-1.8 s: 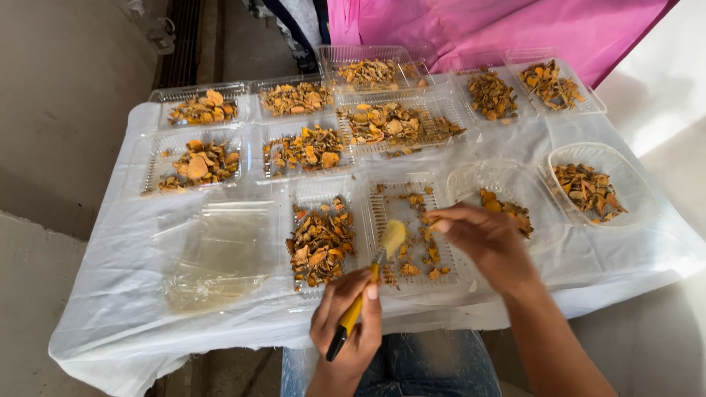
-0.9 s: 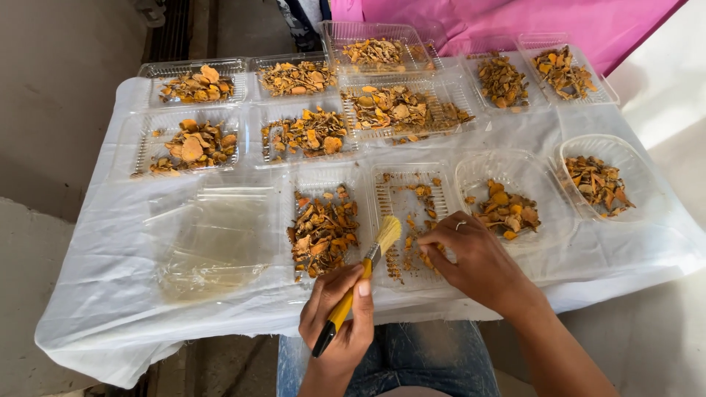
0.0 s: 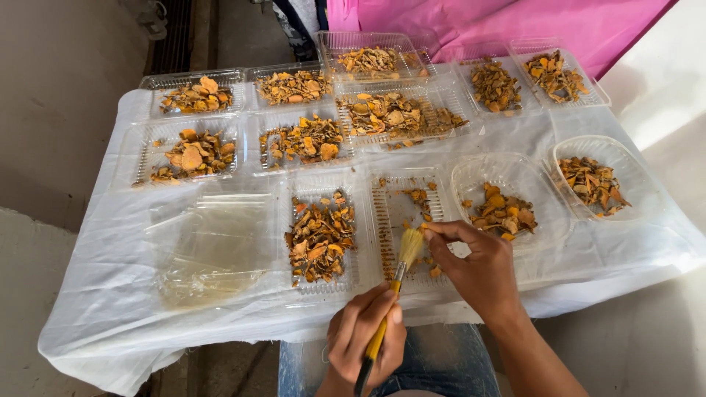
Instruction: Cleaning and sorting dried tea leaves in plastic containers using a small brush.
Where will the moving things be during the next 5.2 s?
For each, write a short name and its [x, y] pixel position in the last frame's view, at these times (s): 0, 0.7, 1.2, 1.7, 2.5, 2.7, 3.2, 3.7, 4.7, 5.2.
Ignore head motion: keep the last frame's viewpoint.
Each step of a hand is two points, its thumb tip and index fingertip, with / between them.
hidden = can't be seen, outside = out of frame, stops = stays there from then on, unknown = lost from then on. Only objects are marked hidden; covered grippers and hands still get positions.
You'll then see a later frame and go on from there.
yellow-handled brush: [390, 304] [371, 290] [372, 296] [392, 298] [364, 286] [369, 282] [364, 285] [370, 297] [365, 292] [383, 301]
left hand: [398, 310]/[394, 294] [380, 290]/[375, 276] [380, 296]/[375, 282] [399, 312]/[394, 292] [370, 286]/[366, 273] [378, 283]/[373, 269] [373, 286]/[367, 270] [375, 321]/[367, 299] [372, 294]/[368, 278] [388, 331]/[378, 309]
right hand: [429, 240]/[427, 226] [447, 254]/[441, 227] [437, 245]/[445, 247] [434, 237]/[429, 234] [448, 210]/[411, 187] [445, 229]/[415, 211] [433, 262]/[418, 246] [428, 234]/[425, 231] [443, 241]/[430, 238] [425, 235]/[422, 222]

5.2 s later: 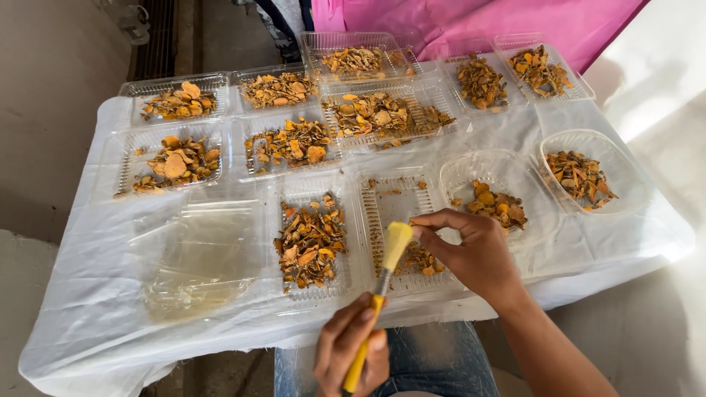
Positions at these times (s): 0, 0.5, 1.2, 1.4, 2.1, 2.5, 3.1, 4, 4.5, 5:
yellow-handled brush: [376, 305] [368, 302] [343, 298] [353, 298] [356, 293] [342, 298] [383, 304] [357, 303] [367, 303] [361, 297]
small dried orange slice: hidden hidden hidden [400, 234] [503, 200] hidden hidden hidden hidden hidden
small dried orange slice: hidden hidden hidden hidden hidden hidden hidden hidden [416, 243] [421, 230]
left hand: [382, 336]/[371, 314] [379, 304]/[374, 291] [349, 300]/[344, 286] [361, 302]/[355, 286] [365, 294]/[358, 279] [348, 302]/[342, 286] [391, 314]/[386, 297] [367, 306]/[360, 291] [366, 329]/[363, 306] [363, 304]/[364, 291]
right hand: [416, 235]/[413, 222] [465, 219]/[461, 211] [414, 236]/[405, 241] [402, 237]/[396, 234] [513, 210]/[509, 209] [398, 249]/[395, 249] [417, 230]/[410, 226] [448, 278]/[431, 279] [422, 256]/[413, 240] [427, 242]/[420, 228]

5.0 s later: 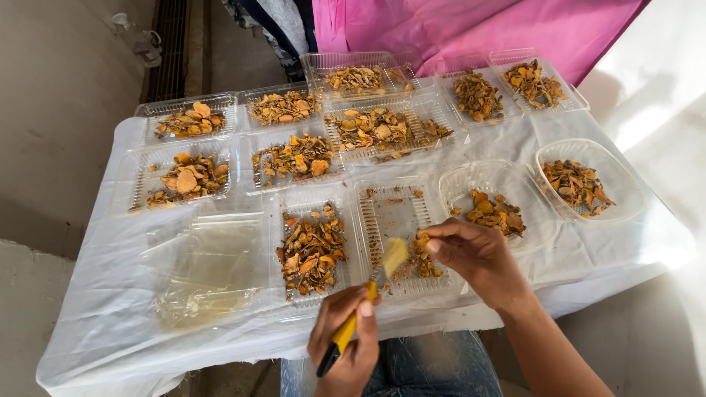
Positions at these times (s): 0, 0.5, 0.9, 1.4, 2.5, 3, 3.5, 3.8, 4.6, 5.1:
yellow-handled brush: [365, 302] [355, 298] [353, 300] [367, 309] [356, 299] [364, 311] [372, 306] [354, 302] [354, 300] [350, 308]
small dried orange slice: hidden hidden hidden hidden hidden [411, 241] [431, 241] [503, 209] hidden hidden
left hand: [367, 310]/[368, 296] [360, 305]/[358, 289] [356, 306]/[355, 290] [364, 341]/[360, 316] [362, 302]/[359, 287] [366, 335]/[362, 313] [381, 309]/[378, 297] [363, 306]/[358, 290] [359, 305]/[358, 292] [353, 314]/[350, 297]
right hand: [429, 250]/[422, 236] [484, 225]/[485, 203] [445, 252]/[443, 261] [421, 252]/[415, 239] [442, 254]/[431, 256] [415, 249]/[413, 241] [439, 250]/[438, 243] [507, 217]/[512, 216] [428, 257]/[403, 252] [444, 212]/[426, 202]

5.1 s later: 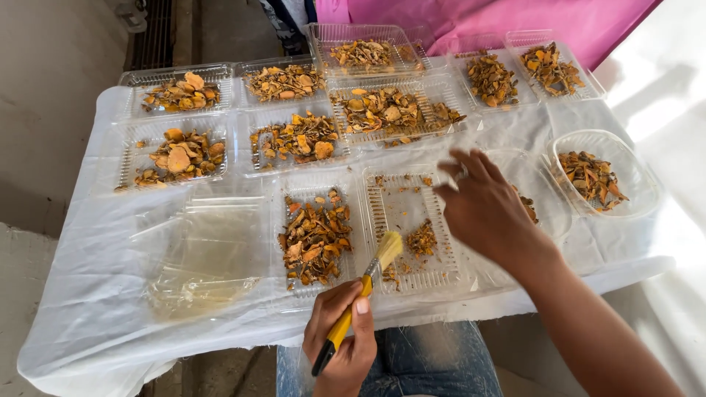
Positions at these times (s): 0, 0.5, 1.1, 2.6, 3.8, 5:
yellow-handled brush: [359, 298] [363, 299] [348, 295] [343, 296] [360, 278] [361, 282]
left hand: [362, 304]/[359, 287] [369, 304]/[365, 286] [353, 296]/[349, 282] [347, 301]/[339, 285] [362, 287]/[356, 270] [365, 288]/[360, 273]
right hand: [456, 200]/[436, 189] [428, 234]/[405, 237] [404, 213]/[371, 190] [427, 240]/[407, 241] [524, 200]/[520, 193] [421, 239]/[424, 244]

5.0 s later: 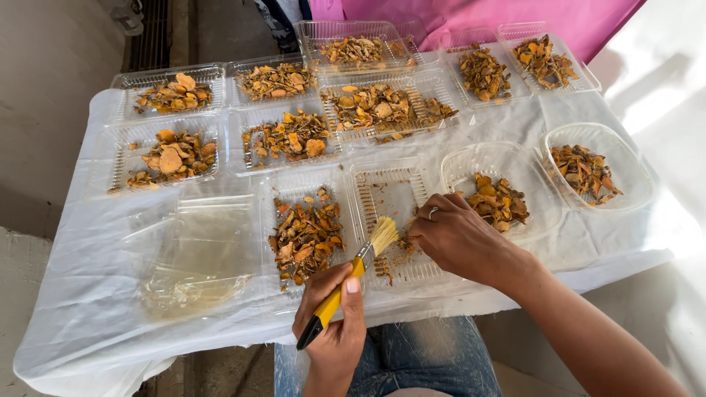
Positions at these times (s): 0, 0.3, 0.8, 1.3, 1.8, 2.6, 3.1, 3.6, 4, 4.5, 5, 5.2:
yellow-handled brush: [350, 279] [354, 285] [370, 275] [355, 275] [342, 273] [370, 286] [351, 279] [346, 279] [348, 281] [367, 286] [352, 282] [346, 286]
small dried orange slice: hidden [415, 219] [418, 216] [479, 199] hidden hidden hidden hidden hidden hidden hidden hidden
small dried orange slice: hidden hidden hidden hidden hidden [418, 215] [506, 199] hidden hidden hidden hidden hidden
left hand: [353, 284]/[349, 270] [352, 304]/[347, 286] [371, 284]/[367, 270] [364, 280]/[359, 264] [347, 280]/[342, 265] [378, 303]/[372, 286] [354, 286]/[351, 270] [350, 287]/[345, 272] [353, 286]/[348, 273] [371, 298]/[365, 284] [356, 290]/[353, 275] [349, 292]/[347, 278]
right hand: [412, 236]/[416, 241] [420, 228]/[414, 217] [424, 224]/[419, 217] [481, 202]/[478, 189] [473, 204]/[468, 208] [421, 222]/[415, 214] [512, 208]/[516, 209] [432, 246]/[425, 235] [421, 242]/[428, 249] [419, 239]/[426, 240] [479, 204]/[479, 200] [499, 212]/[506, 218]

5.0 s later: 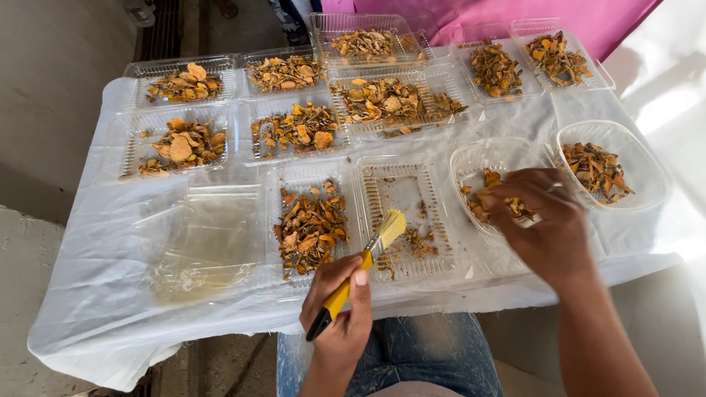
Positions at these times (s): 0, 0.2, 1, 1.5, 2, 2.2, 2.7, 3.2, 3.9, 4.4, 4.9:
yellow-handled brush: [359, 270] [352, 274] [291, 342] [262, 372] [273, 260] [266, 285] [251, 346] [189, 249] [321, 211] [325, 247] [330, 245]
clear ribbed tray with crumbs: [404, 219] [404, 219] [404, 219] [408, 297] [413, 330] [409, 318] [359, 323] [287, 290] [311, 228] stops
clear ribbed tray full of dried slices: [311, 227] [311, 227] [311, 227] [304, 266] [349, 222] [357, 215] [357, 215] [357, 221] [408, 208] [401, 209] [405, 215]
left hand: [362, 278]/[360, 263] [355, 280]/[353, 266] [308, 327]/[301, 284] [279, 348]/[264, 321] [287, 256]/[289, 228] [287, 268]/[272, 223] [287, 340]/[293, 322] [218, 246]/[217, 251] [335, 220]/[345, 207] [303, 281]/[339, 247] [207, 230]/[186, 215]
right hand: [487, 198]/[488, 194] [507, 207]/[514, 213] [440, 298]/[431, 288] [414, 396]/[409, 371] outside [327, 362]/[324, 369] outside [411, 280]/[392, 268] [421, 285]/[415, 261] [402, 289]/[393, 269] [467, 301]/[462, 285]

